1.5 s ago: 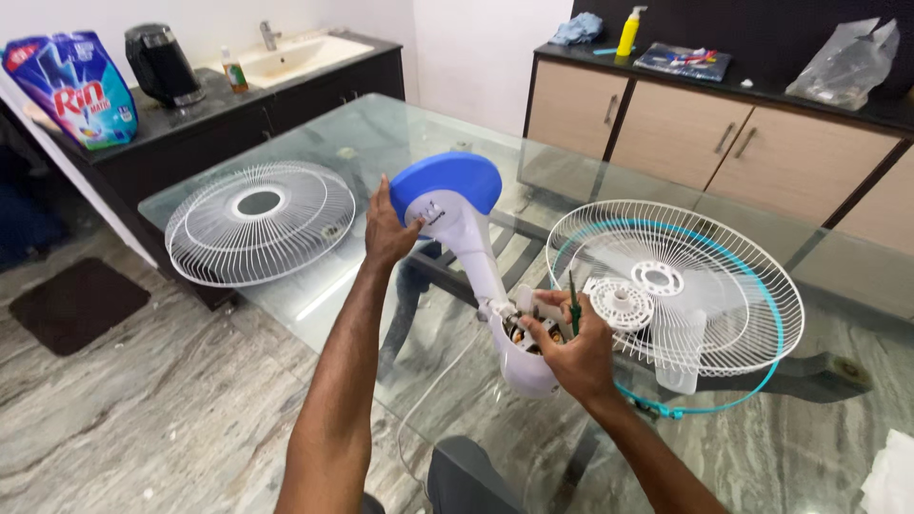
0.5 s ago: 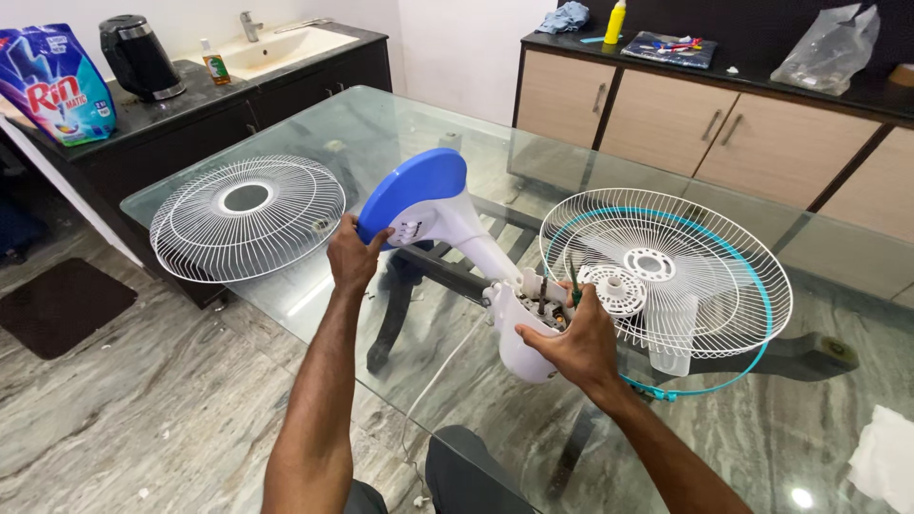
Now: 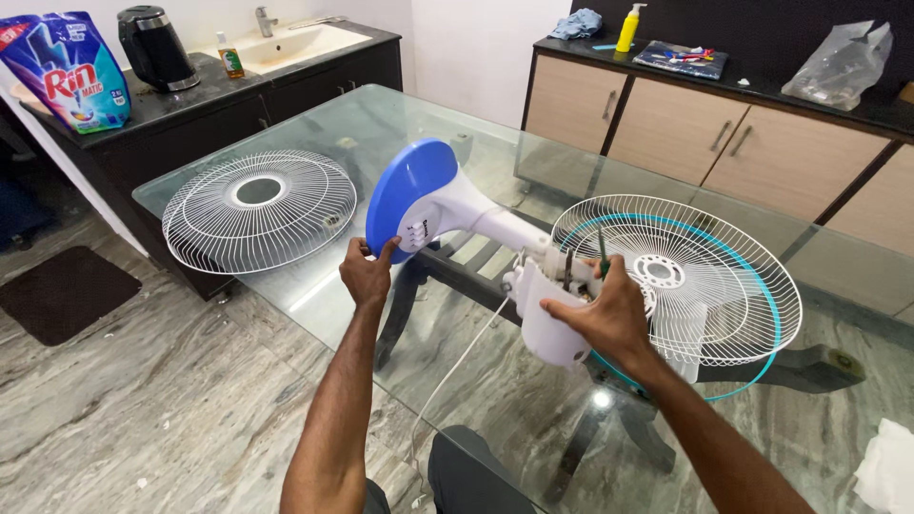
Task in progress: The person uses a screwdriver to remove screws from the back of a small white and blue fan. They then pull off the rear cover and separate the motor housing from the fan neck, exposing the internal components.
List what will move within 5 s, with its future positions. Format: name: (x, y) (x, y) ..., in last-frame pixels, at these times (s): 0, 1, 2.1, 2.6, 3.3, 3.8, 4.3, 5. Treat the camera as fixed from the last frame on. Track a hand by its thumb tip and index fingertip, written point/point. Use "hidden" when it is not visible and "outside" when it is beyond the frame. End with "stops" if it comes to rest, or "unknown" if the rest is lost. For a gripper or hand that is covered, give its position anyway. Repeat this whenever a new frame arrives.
white fan stand with blue base: (450, 211) (480, 251) (454, 264) (457, 264) (455, 268) (476, 260) stops
white plastic motor cover: (557, 323) (535, 211) (513, 243) (520, 250) (521, 274) (543, 330) (546, 329) (598, 355)
green-handled screwdriver: (603, 260) (577, 101) (564, 138) (549, 149) (570, 94) (579, 74) (577, 88) (574, 127)
grey metal fan motor: (570, 281) (546, 150) (519, 198) (527, 202) (528, 194) (536, 181) (541, 190) (534, 220)
left hand: (397, 238)/(377, 250) (436, 278)/(424, 303) (537, 274)/(482, 237) (535, 280)/(482, 241) (528, 290)/(471, 249) (536, 335)/(474, 288) (532, 320)/(491, 303) (573, 328)/(507, 283)
right hand: (546, 304)/(591, 270) (532, 179)/(579, 140) (520, 165)/(557, 189) (529, 204)/(547, 179) (533, 141)/(558, 128) (542, 119)/(568, 108) (546, 130)/(567, 120) (541, 168)/(568, 159)

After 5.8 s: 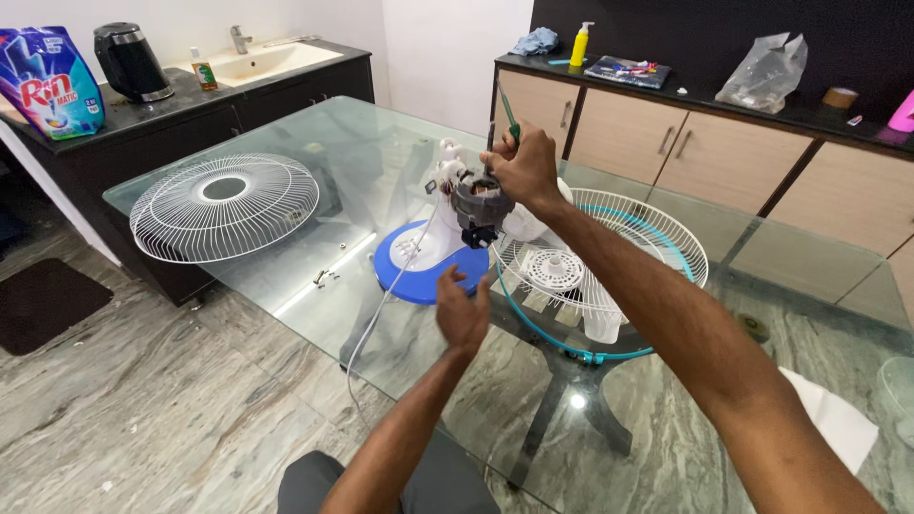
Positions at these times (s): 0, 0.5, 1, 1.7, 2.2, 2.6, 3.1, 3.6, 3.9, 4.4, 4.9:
green-handled screwdriver: (511, 121) (519, 148) (526, 161) (530, 186) (532, 191) (534, 193) (533, 195) (530, 194) (532, 195) stops
grey metal fan motor: (481, 203) (485, 216) (482, 222) (475, 235) (475, 236) (476, 238) stops
left hand: (488, 277)/(456, 263) (457, 307)/(432, 272) (464, 324)/(433, 273) (463, 326)/(433, 275) (469, 301)/(447, 274) (421, 226)/(409, 216) (419, 212)/(416, 198) (429, 201)/(419, 189) stops
right hand: (486, 155)/(513, 151) (494, 176)/(518, 177) (497, 189)/(519, 189) (500, 206)/(524, 209) (501, 208)/(527, 212) (504, 211)/(525, 213) (501, 210)/(523, 213) (502, 210)/(524, 214) stops

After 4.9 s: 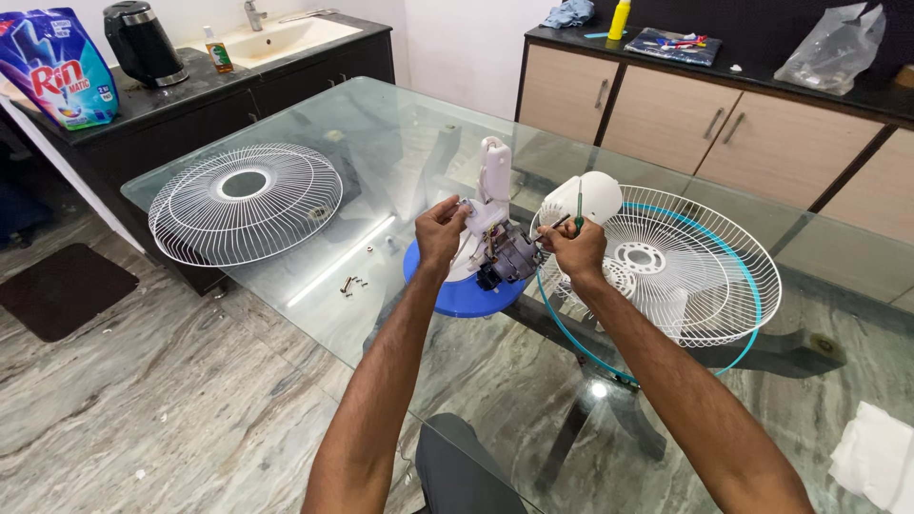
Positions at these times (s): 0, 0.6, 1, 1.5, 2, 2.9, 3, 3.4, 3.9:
green-handled screwdriver: (580, 213) (578, 218) (571, 223) (557, 231) (546, 230) (549, 280) (546, 287) (534, 301) (529, 293)
left hand: (466, 208)/(457, 196) (471, 219)/(460, 210) (435, 233)/(421, 232) (446, 272)/(409, 276) (446, 268)/(399, 278) (482, 304)/(468, 272) (481, 307)/(463, 268) (478, 311)/(451, 265) (472, 309)/(446, 259)
right hand: (543, 227)/(567, 235) (542, 233)/(565, 240) (537, 236)/(557, 244) (532, 241)/(545, 250) (524, 240)/(534, 253) (520, 287)/(541, 271) (516, 293)/(532, 280) (505, 303)/(523, 285) (492, 320)/(512, 305)

